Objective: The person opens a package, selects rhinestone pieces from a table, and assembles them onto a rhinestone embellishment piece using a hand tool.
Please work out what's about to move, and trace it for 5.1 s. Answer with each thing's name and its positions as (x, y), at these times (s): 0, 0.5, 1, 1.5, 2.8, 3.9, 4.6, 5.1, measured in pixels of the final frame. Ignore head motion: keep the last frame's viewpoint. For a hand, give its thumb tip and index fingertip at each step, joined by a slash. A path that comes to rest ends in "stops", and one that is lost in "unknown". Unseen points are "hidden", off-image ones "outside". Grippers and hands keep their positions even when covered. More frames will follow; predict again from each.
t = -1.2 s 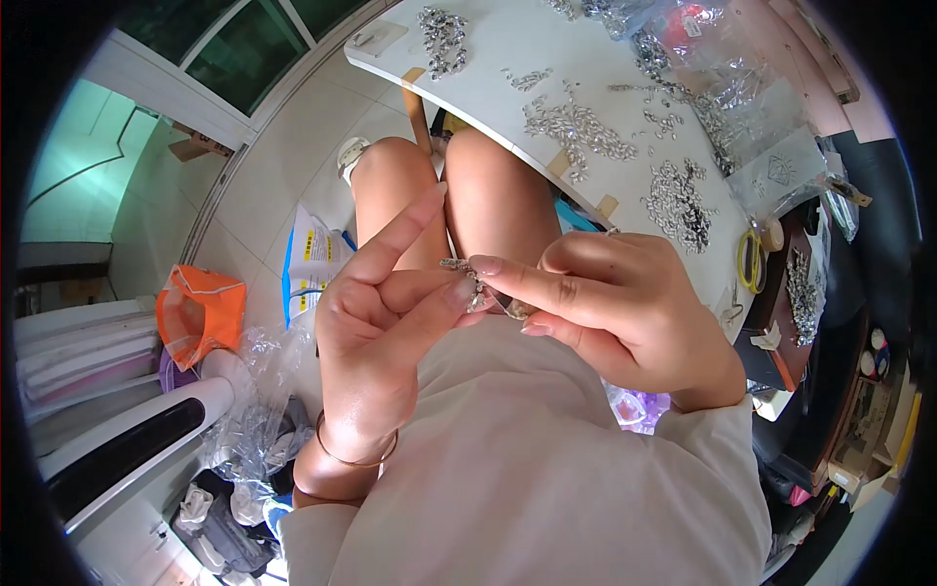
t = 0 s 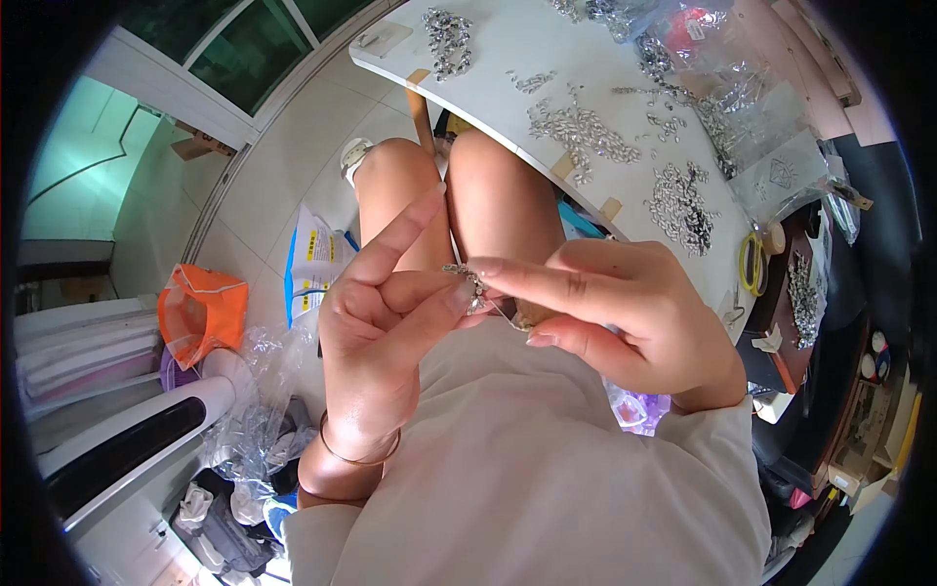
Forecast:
small metal pliers: (518, 318) (516, 318) (508, 311) (509, 311) (506, 322) (547, 292) (515, 302) (517, 303)
left hand: (452, 295)/(432, 205) (460, 295)/(439, 208) (458, 287)/(437, 203) (448, 289)/(428, 206) (473, 307)/(413, 197) (488, 335)/(424, 208) (484, 323)/(405, 200) (486, 325)/(414, 199)
right hand: (536, 330)/(495, 270) (535, 336)/(499, 291) (521, 332)/(491, 282) (526, 325)/(489, 263) (515, 338)/(483, 284) (562, 298)/(550, 276) (534, 301)/(555, 305) (534, 303)/(555, 303)

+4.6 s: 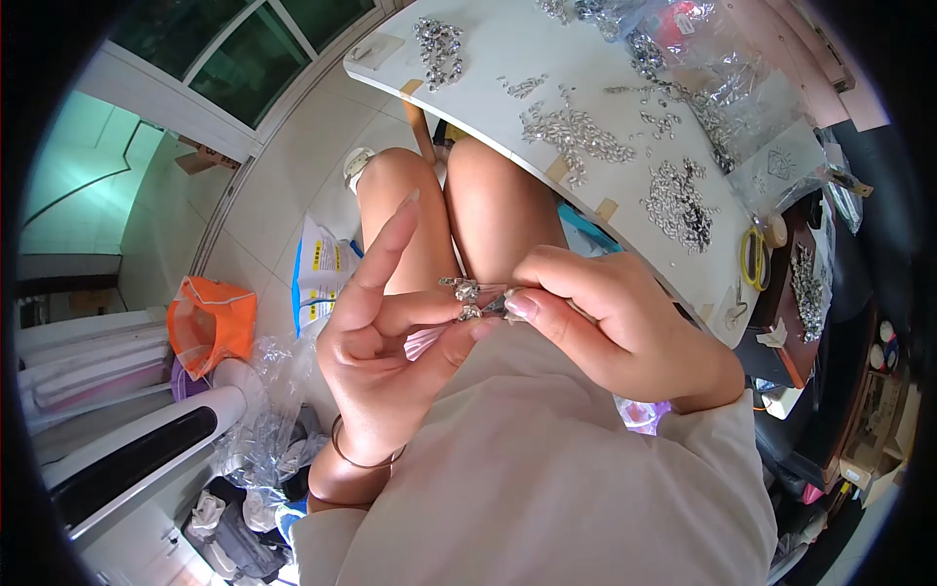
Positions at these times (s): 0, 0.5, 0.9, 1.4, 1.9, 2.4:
left hand: (477, 328)/(395, 212) (478, 329)/(403, 211) (484, 324)/(416, 210) (484, 323)/(415, 211) (468, 323)/(415, 222) (483, 329)/(425, 214)
right hand: (522, 305)/(544, 308) (523, 306)/(545, 306) (525, 312)/(547, 312) (523, 308)/(545, 304) (517, 318)/(537, 306) (530, 311)/(510, 267)

